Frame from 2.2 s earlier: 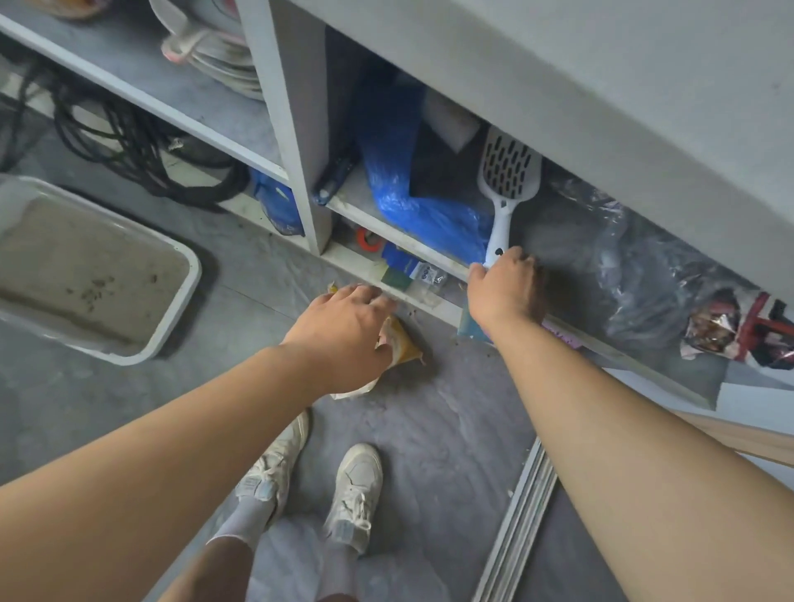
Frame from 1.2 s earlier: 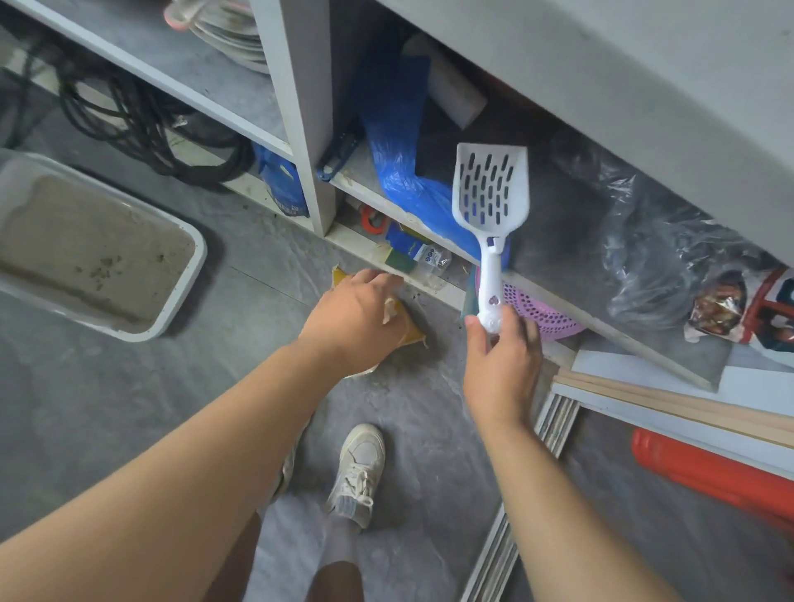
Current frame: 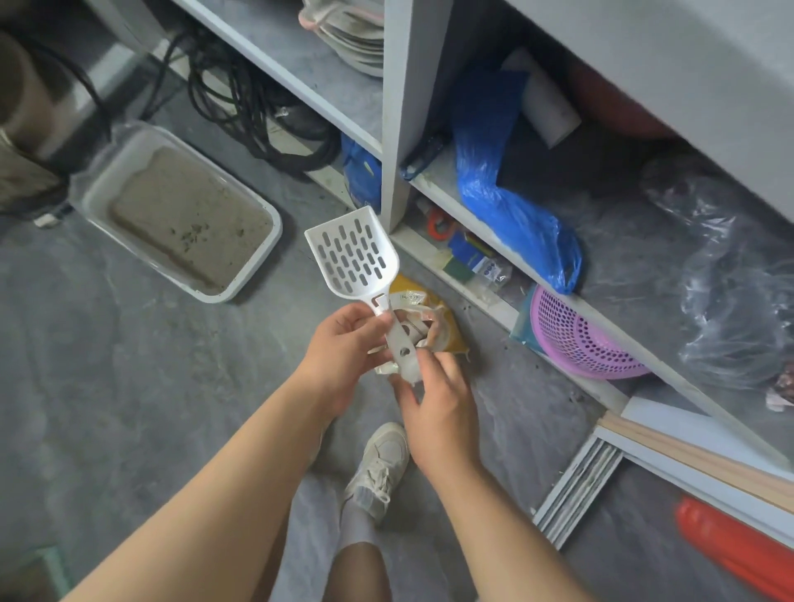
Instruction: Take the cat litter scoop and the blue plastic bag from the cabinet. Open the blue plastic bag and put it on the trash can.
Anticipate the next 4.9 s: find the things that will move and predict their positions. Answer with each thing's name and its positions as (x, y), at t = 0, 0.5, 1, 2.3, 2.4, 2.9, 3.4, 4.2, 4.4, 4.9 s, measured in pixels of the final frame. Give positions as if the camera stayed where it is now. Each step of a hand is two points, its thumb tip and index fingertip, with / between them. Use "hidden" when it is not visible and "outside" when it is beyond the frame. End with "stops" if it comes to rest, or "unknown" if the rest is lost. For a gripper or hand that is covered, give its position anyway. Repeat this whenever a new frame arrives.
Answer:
white slotted litter scoop: (368, 283) (345, 279) (346, 276) outside outside outside outside hidden hidden hidden
blue plastic bag: (502, 192) (502, 192) (500, 155) (46, 362) outside outside hidden hidden hidden hidden
left hand: (390, 320)/(390, 321) (366, 305)/(369, 301) (366, 303)/(369, 302) (29, 388)/(45, 385) outside outside outside unknown
right hand: (395, 378)/(410, 354) (476, 250)/(496, 213) (500, 217)/(503, 216) (121, 355)/(128, 367) (67, 352)/(77, 364) outside outside unknown

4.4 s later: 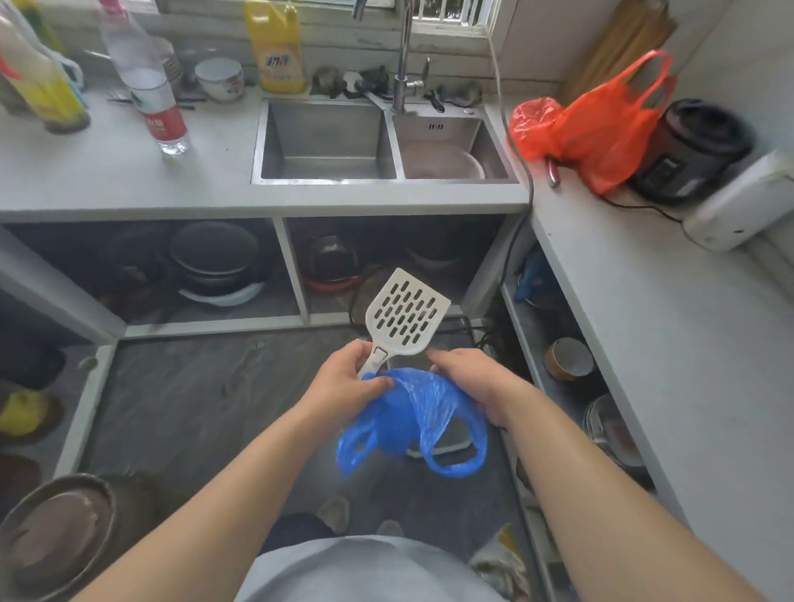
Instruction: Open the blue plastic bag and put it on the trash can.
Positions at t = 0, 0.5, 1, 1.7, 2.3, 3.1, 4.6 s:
white slotted litter scoop: (392, 333) (399, 319) (387, 317) (354, 353) (345, 360) (400, 343) (361, 368)
blue plastic bag: (412, 413) (428, 399) (427, 397) (399, 406) (409, 406) (403, 450) (351, 420)
left hand: (390, 380)/(387, 359) (400, 359)/(396, 342) (405, 371)/(391, 344) (366, 391)/(369, 380) (357, 399)/(360, 385) (425, 394)/(400, 371) (365, 395)/(359, 383)
right hand: (422, 356)/(430, 379) (462, 367)/(458, 376) (456, 337)/(441, 367) (471, 382)/(463, 379) (463, 373)/(471, 378) (442, 409)/(437, 407) (375, 388)/(369, 388)

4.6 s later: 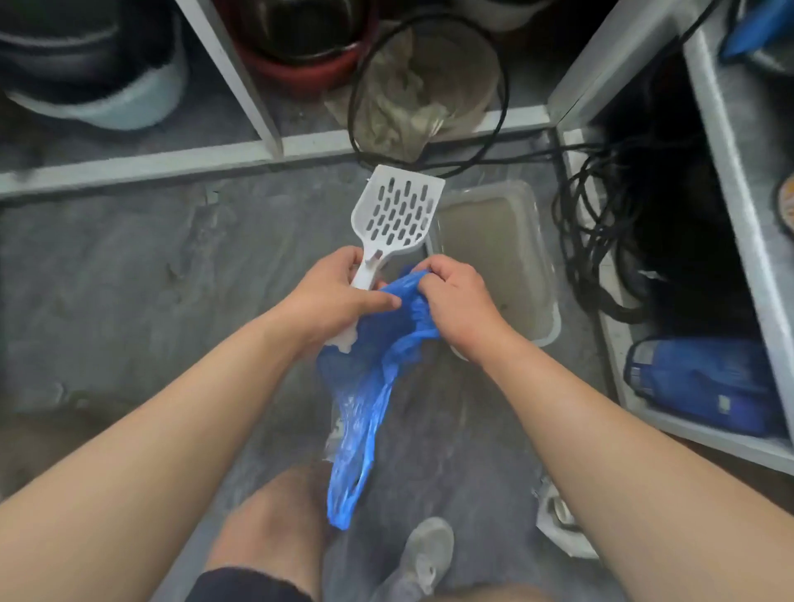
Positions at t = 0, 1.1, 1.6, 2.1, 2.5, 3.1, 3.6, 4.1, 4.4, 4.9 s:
white slotted litter scoop: (383, 238) (341, 260) (373, 276) (343, 264) (342, 268) (350, 267) (389, 279) (370, 271) (352, 260) (381, 275)
blue plastic bag: (370, 366) (367, 336) (398, 362) (375, 351) (386, 336) (384, 330) (382, 356) (370, 350) (372, 342) (377, 347)
left hand: (399, 304)/(383, 274) (352, 283)/(344, 282) (379, 315)/(378, 305) (347, 301)/(343, 290) (345, 303)/(342, 291) (353, 304)/(347, 288) (384, 315)/(390, 299) (372, 305)/(378, 290) (365, 295)/(371, 294) (379, 306)/(373, 293)
right hand: (421, 284)/(408, 286) (399, 286)/(398, 295) (391, 309)/(388, 303) (383, 367)/(393, 354) (421, 340)/(411, 333) (404, 314)/(393, 314) (414, 336)/(403, 320) (389, 335)/(396, 316) (411, 325)/(397, 325) (398, 324)/(396, 320)

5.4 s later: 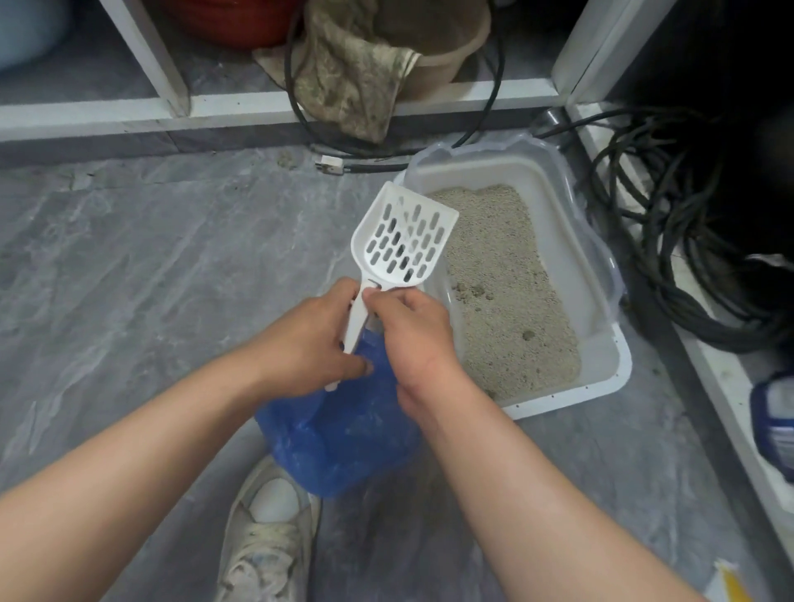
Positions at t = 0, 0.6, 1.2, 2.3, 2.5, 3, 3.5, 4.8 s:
white slotted litter scoop: (382, 268) (532, 332) (501, 354) (478, 346) stops
blue plastic bag: (341, 428) (373, 411) (372, 400) (354, 351) (345, 362) (317, 348) (327, 346) (327, 406)
left hand: (373, 365)/(368, 309) (383, 345)/(395, 338) (374, 325)/(379, 328) (338, 369)/(356, 345) (323, 387)/(332, 319) (305, 370)/(312, 331) (292, 326)/(277, 289) (298, 310)/(302, 322)
right hand: (367, 294)/(367, 306) (525, 333)/(514, 339) (516, 340)/(541, 325) (353, 383)/(366, 358) (337, 400)/(366, 347) (319, 375)/(320, 370) (331, 339)/(343, 325) (328, 361)/(346, 363)

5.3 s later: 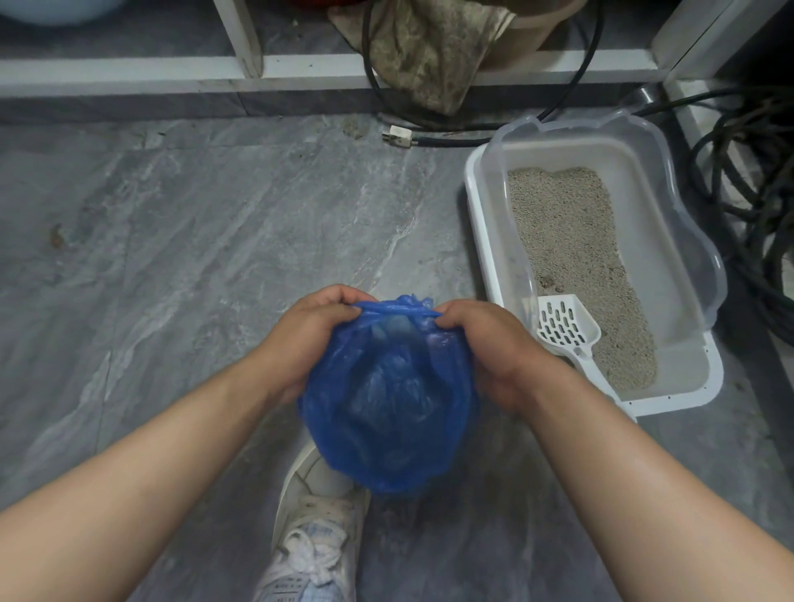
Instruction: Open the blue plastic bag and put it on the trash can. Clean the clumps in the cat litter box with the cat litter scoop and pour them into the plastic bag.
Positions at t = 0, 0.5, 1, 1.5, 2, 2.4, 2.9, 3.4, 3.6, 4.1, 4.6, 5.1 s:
white slotted litter scoop: (576, 348) (576, 348) (576, 348) (576, 348) (576, 348) (601, 353) (674, 346) (705, 385) (663, 371) (610, 349) (623, 343) (678, 379)
blue plastic bag: (388, 395) (374, 378) (374, 355) (402, 337) (434, 330) stops
left hand: (359, 316)/(376, 311) (366, 319)/(357, 299) (357, 296)/(344, 314) (362, 291)/(356, 315) (459, 326)/(461, 308) (476, 411)/(485, 347) (484, 391)/(485, 335) (496, 356)/(551, 316) (492, 353)/(542, 322) (490, 357)/(540, 321) (492, 361)/(539, 320) (505, 364)/(545, 322)
right hand: (434, 325)/(426, 326) (404, 299)/(419, 282) (430, 277)/(419, 271) (449, 282)/(454, 255) (566, 334)/(580, 310) (586, 381)/(610, 385) (687, 365)/(693, 354) (697, 342)/(713, 358) (651, 324)/(664, 331) (619, 336)/(615, 338) (638, 329)/(633, 332) (700, 320)/(697, 339)

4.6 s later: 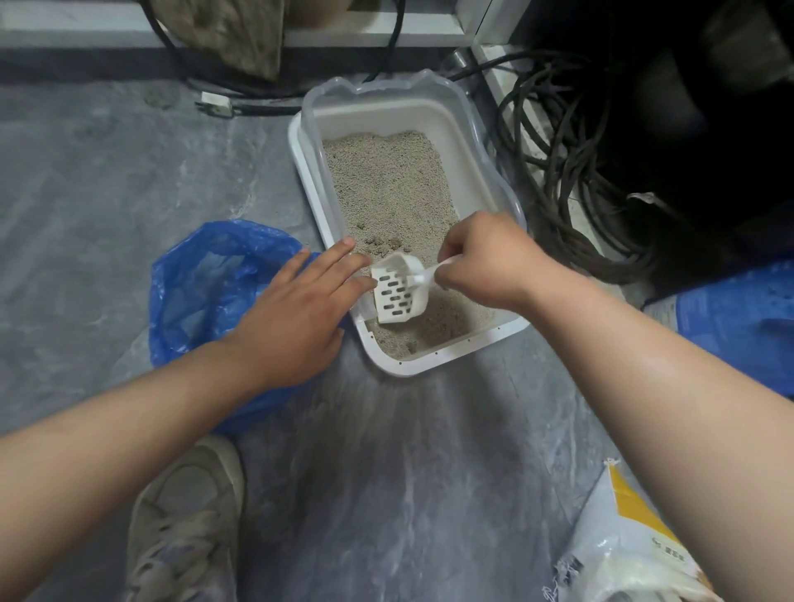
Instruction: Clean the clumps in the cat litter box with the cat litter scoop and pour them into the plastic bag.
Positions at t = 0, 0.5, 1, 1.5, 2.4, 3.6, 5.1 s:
white slotted litter scoop: (411, 283) (460, 306) (434, 306) (458, 302) (431, 318) (477, 303) (430, 255)
left hand: (333, 327)/(370, 279) (346, 327)/(377, 279) (339, 331)/(372, 280) (341, 332)/(375, 279) (342, 330)/(377, 280) (342, 334)/(379, 281) (373, 278)/(368, 242)
right hand: (449, 271)/(447, 275) (495, 254)/(495, 271) (432, 254)/(430, 262) (506, 250)/(498, 267) (444, 332)/(449, 353) (507, 310)/(513, 327) (450, 285)/(457, 301)

